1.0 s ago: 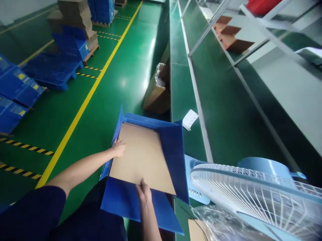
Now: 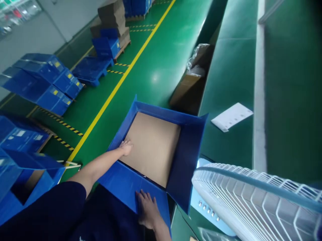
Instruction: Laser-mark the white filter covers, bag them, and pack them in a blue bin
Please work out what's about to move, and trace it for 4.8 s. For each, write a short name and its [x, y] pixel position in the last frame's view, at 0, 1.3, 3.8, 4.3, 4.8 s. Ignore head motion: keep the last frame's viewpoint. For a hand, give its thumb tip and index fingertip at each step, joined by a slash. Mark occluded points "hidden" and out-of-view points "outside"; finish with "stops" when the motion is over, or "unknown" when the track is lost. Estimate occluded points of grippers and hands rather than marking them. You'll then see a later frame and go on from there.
brown cardboard sheet: [152, 146] [150, 140] hidden hidden hidden
blue corrugated plastic box: [153, 161] [150, 143] [145, 139] [155, 148] [154, 144]
orange and blue tape dispenser with yellow tape: hidden hidden [120, 132] [132, 132] [142, 132]
left hand: [129, 152]/[133, 147] [144, 141]/[144, 137] [123, 129]/[125, 132] unknown
right hand: [146, 222]/[136, 191] [161, 173]/[170, 172] unknown

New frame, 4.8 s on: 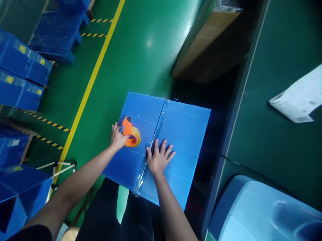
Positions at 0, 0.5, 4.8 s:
blue corrugated plastic box: [155, 146] [156, 149] [162, 134]
orange and blue tape dispenser with yellow tape: [136, 135] [153, 131] [134, 216]
right hand: [148, 148]/[157, 140] [153, 151]/[158, 144] [147, 122]/[158, 112]

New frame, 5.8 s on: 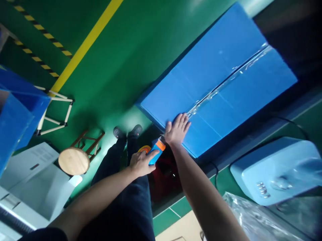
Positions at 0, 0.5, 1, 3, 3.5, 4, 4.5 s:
blue corrugated plastic box: [221, 86] [215, 89] [219, 89] [222, 98] [222, 98] [209, 98] [217, 93]
orange and blue tape dispenser with yellow tape: [152, 153] [148, 155] [150, 142] hidden hidden hidden hidden
left hand: [153, 165]/[157, 150] [154, 165]/[153, 150] [168, 143]/[164, 138] unknown
right hand: [169, 123]/[181, 114] [169, 124]/[181, 115] [167, 134]/[178, 120] unknown

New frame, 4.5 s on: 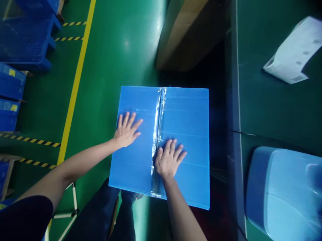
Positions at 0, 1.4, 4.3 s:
blue corrugated plastic box: [160, 141] [162, 139] [182, 176]
left hand: [140, 134]/[142, 121] [156, 107]/[161, 93] [180, 206]/[173, 196]
right hand: [162, 148]/[172, 139] [134, 172]/[144, 162] outside

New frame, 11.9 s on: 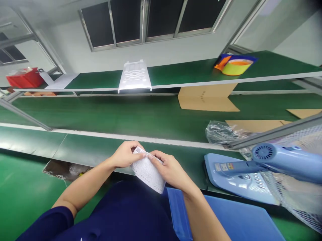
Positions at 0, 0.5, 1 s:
white label sheet: [148, 171] [152, 172] [151, 178]
left hand: [146, 156]/[144, 154] [147, 155]/[148, 157] [148, 159]/[149, 160]

